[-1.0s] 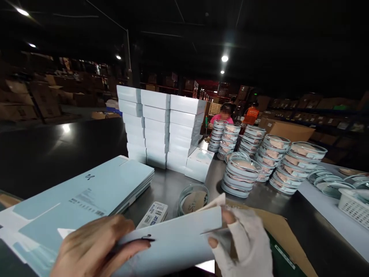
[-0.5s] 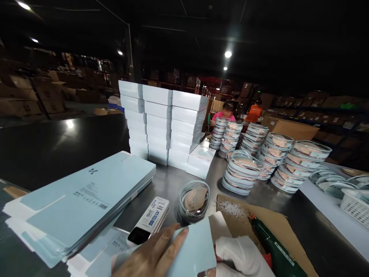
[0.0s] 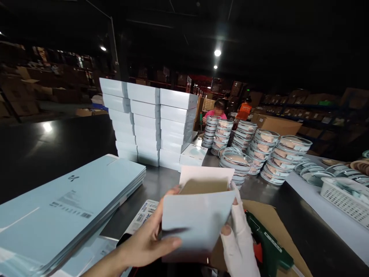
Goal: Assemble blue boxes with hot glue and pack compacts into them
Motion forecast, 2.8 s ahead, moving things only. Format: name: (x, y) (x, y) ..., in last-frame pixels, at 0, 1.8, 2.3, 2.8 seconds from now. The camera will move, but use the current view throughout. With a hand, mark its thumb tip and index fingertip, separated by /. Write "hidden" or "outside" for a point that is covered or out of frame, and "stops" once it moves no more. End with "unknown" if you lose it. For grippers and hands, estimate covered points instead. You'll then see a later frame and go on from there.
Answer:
green hot glue gun: (266, 245) hidden (275, 244) (257, 236)
light blue cardboard box: (199, 215) (187, 268) (182, 271) outside
left hand: (172, 230)/(177, 189) outside/(187, 258) outside/(168, 255) outside/(165, 265)

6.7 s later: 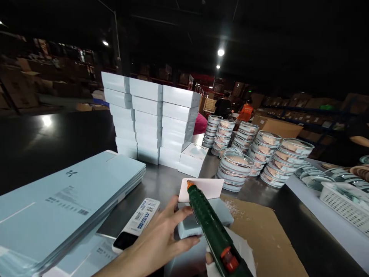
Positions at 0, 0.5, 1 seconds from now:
left hand: (195, 238)/(200, 210) (185, 232)/(187, 206) (178, 242)/(190, 216)

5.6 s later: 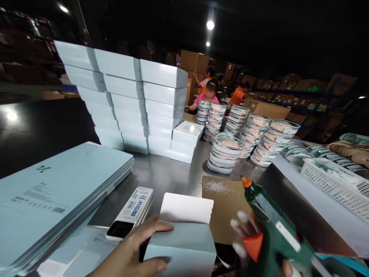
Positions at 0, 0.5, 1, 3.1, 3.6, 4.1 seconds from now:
green hot glue gun: (277, 229) (267, 230) (258, 231) (247, 211) (247, 211) hidden
light blue cardboard box: (182, 242) (178, 240) (175, 245) hidden (177, 213) (180, 217)
clear oval compact with beige insert: (227, 143) (227, 143) (227, 143) (226, 140) (226, 165) (195, 189)
left hand: (162, 262)/(169, 228) (171, 271)/(180, 232) (152, 270)/(159, 232) unknown

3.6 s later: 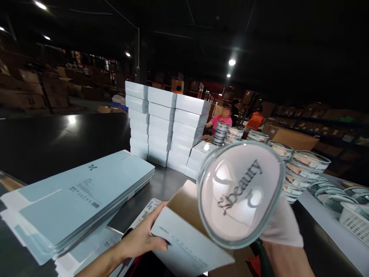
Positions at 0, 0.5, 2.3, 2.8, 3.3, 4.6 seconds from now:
green hot glue gun: (261, 254) hidden hidden (262, 243) (256, 246) hidden
light blue cardboard box: (187, 235) (187, 240) (192, 223) (192, 226) (192, 225) (231, 165)
clear oval compact with beige insert: (240, 192) (208, 212) hidden hidden hidden hidden
left hand: (169, 248)/(179, 207) (173, 244)/(179, 205) (190, 238)/(199, 214) (180, 232)/(185, 209) (177, 238)/(188, 215) (143, 183)/(145, 171)
right hand: (238, 195)/(237, 181) (231, 215)/(231, 198) unknown

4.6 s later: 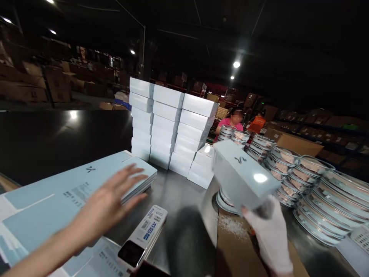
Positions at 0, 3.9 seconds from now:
light blue cardboard box: (243, 175) (216, 152)
light blue cardboard box: (75, 192) outside
left hand: (145, 193)/(147, 178) outside/(178, 266)
right hand: (242, 201)/(246, 191) outside

